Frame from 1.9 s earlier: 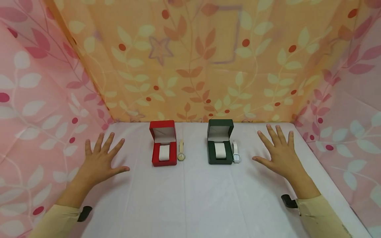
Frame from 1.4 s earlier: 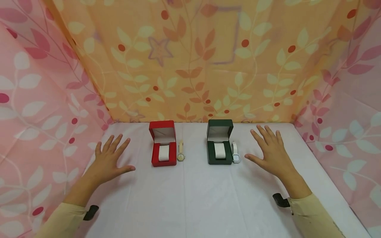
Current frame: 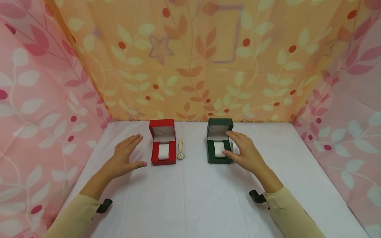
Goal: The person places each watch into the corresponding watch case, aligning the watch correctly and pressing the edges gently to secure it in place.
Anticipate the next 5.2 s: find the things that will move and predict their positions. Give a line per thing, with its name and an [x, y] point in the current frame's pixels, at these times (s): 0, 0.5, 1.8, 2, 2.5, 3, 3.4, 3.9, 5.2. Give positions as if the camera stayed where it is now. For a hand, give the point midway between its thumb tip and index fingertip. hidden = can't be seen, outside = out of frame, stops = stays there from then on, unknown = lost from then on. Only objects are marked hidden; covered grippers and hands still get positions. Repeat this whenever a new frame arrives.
left hand: [143, 152] [147, 152] [155, 151] [156, 150] [157, 149] [159, 149] [160, 150] stops
right hand: [224, 144] [216, 146] [198, 147] [195, 148] [190, 149] [186, 151] [185, 151] [184, 153] [181, 155]

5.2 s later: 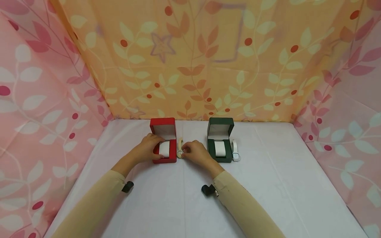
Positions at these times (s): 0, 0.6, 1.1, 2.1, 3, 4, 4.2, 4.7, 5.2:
cream-strap watch with round gold face: [180, 153] [180, 152] [182, 150] [189, 148] [200, 155] [203, 161] [202, 162] [200, 161] [198, 158]
white watch cushion: [164, 149] [164, 148] [163, 144] [165, 145] [180, 156] [192, 165] [193, 166] [193, 165] [192, 162]
left hand: [163, 150] [162, 149] [161, 146] [164, 146] [179, 158] [191, 167] [192, 168] [191, 167] [189, 164]
right hand: [181, 153] [181, 152] [183, 150] [189, 148] [201, 155] [204, 161] [202, 162] [202, 161] [200, 165]

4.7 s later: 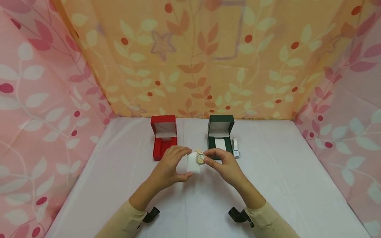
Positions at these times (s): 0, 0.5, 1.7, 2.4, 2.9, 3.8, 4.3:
cream-strap watch with round gold face: [201, 158] [199, 155] [198, 145] [197, 142] [196, 144] [198, 140] [197, 140]
white watch cushion: [193, 163] [192, 159] [192, 149] [190, 145] [191, 145] [192, 142] [192, 141]
left hand: [191, 164] [190, 161] [188, 152] [187, 147] [187, 148] [188, 145] [188, 143]

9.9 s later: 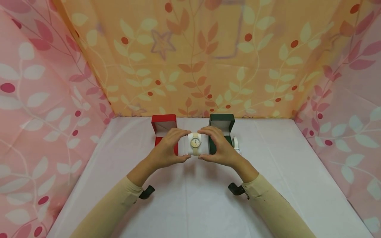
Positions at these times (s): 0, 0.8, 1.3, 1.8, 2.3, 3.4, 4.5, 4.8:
cream-strap watch with round gold face: [195, 143] [193, 145] [193, 144] [192, 144] [193, 147] [190, 145] [174, 139] [168, 137]
white watch cushion: [195, 144] [192, 146] [192, 145] [192, 145] [192, 145] [190, 144] [174, 140] [168, 138]
left hand: [189, 146] [188, 147] [187, 147] [187, 147] [188, 147] [185, 146] [169, 141] [163, 139]
right hand: [198, 146] [195, 147] [191, 145] [191, 146] [191, 148] [194, 144] [178, 140] [172, 138]

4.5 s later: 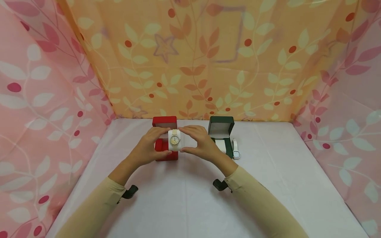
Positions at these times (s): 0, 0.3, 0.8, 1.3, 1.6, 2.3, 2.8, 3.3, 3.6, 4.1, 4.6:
cream-strap watch with round gold face: [174, 140] [168, 138] [166, 139] [166, 141] [166, 142] stops
white watch cushion: [174, 141] [168, 139] [166, 140] [166, 143] [166, 144] [166, 145] stops
left hand: [169, 142] [164, 140] [161, 140] [161, 142] [161, 143] [161, 145] stops
right hand: [179, 141] [172, 139] [169, 140] [169, 142] [168, 143] [168, 144] stops

